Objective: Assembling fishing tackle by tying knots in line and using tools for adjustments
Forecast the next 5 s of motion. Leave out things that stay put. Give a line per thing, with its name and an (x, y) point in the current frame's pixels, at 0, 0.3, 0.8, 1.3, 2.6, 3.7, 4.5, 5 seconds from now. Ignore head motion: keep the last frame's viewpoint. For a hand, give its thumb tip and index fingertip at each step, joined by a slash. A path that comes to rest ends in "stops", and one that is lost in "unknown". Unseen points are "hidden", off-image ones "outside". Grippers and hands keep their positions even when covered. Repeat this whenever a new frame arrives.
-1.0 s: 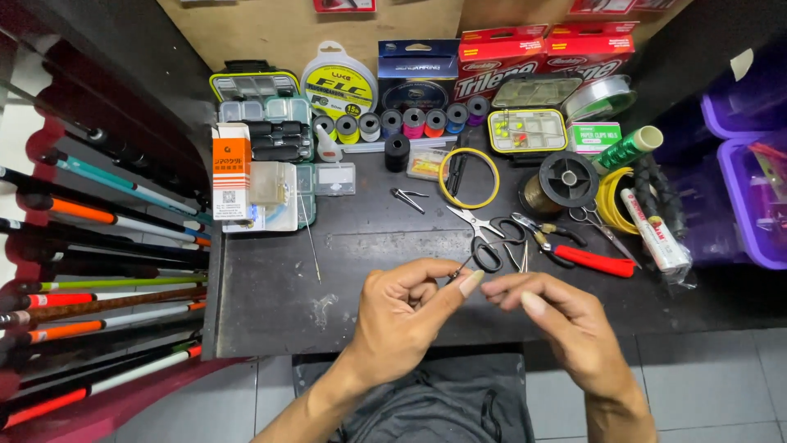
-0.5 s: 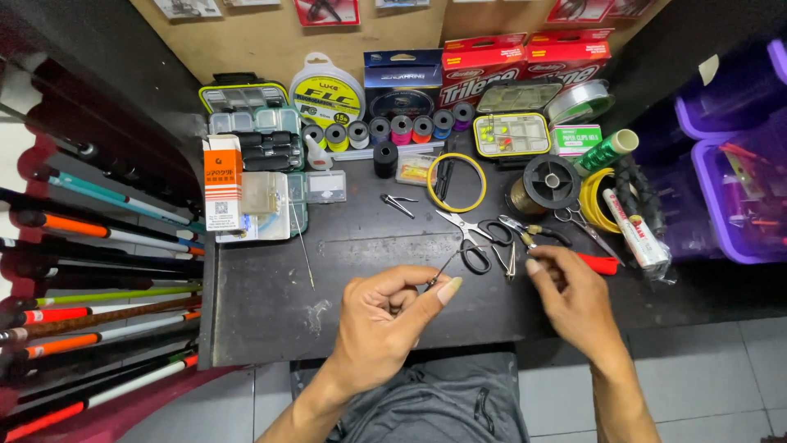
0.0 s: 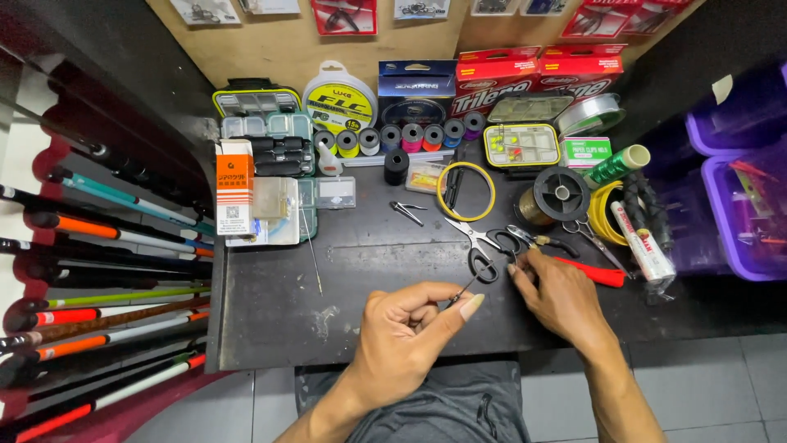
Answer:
thin black fishing rig with line: (462, 292) (471, 291) (466, 305) (466, 309) (466, 314) (422, 268) (382, 256) (421, 272)
silver nail clipper: (515, 262) (565, 262) (521, 316) (517, 320) (514, 332) (545, 288) (542, 291) (539, 294)
left hand: (474, 305)/(471, 313) (481, 305)/(478, 310) (478, 307)/(482, 298) (476, 307)/(481, 298) (476, 311)/(482, 302) (431, 282)/(429, 283) (392, 274)/(392, 272) (432, 287)/(430, 290)
right hand: (512, 271)/(526, 272) (574, 259)/(570, 268) (522, 348)/(558, 314) (515, 350)/(552, 318) (507, 366)/(551, 338) (534, 287)/(544, 280) (505, 268)/(487, 294) (554, 253)/(552, 223)

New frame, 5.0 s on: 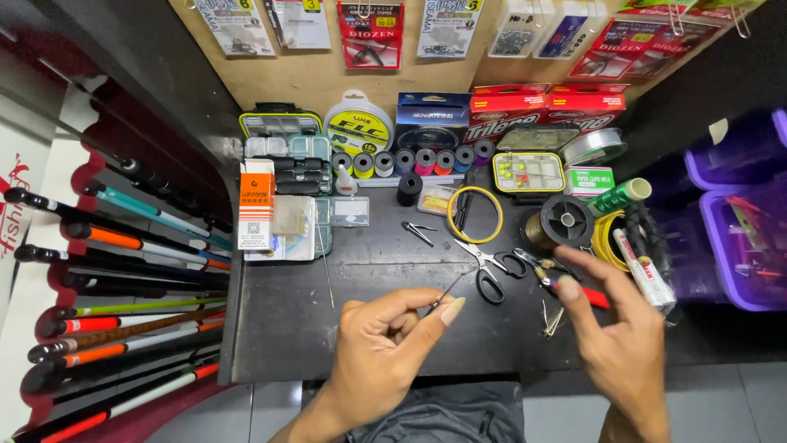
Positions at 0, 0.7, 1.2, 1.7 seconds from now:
thin black fishing rig with line: (443, 297) (465, 328) (472, 314) (477, 316)
left hand: (453, 311)/(450, 314) (490, 344)/(486, 325) (472, 332)/(472, 328) (476, 334)/(482, 329)
right hand: (565, 281)/(562, 253) (540, 344)/(532, 342) (561, 334)/(553, 333) (557, 335)/(549, 337)

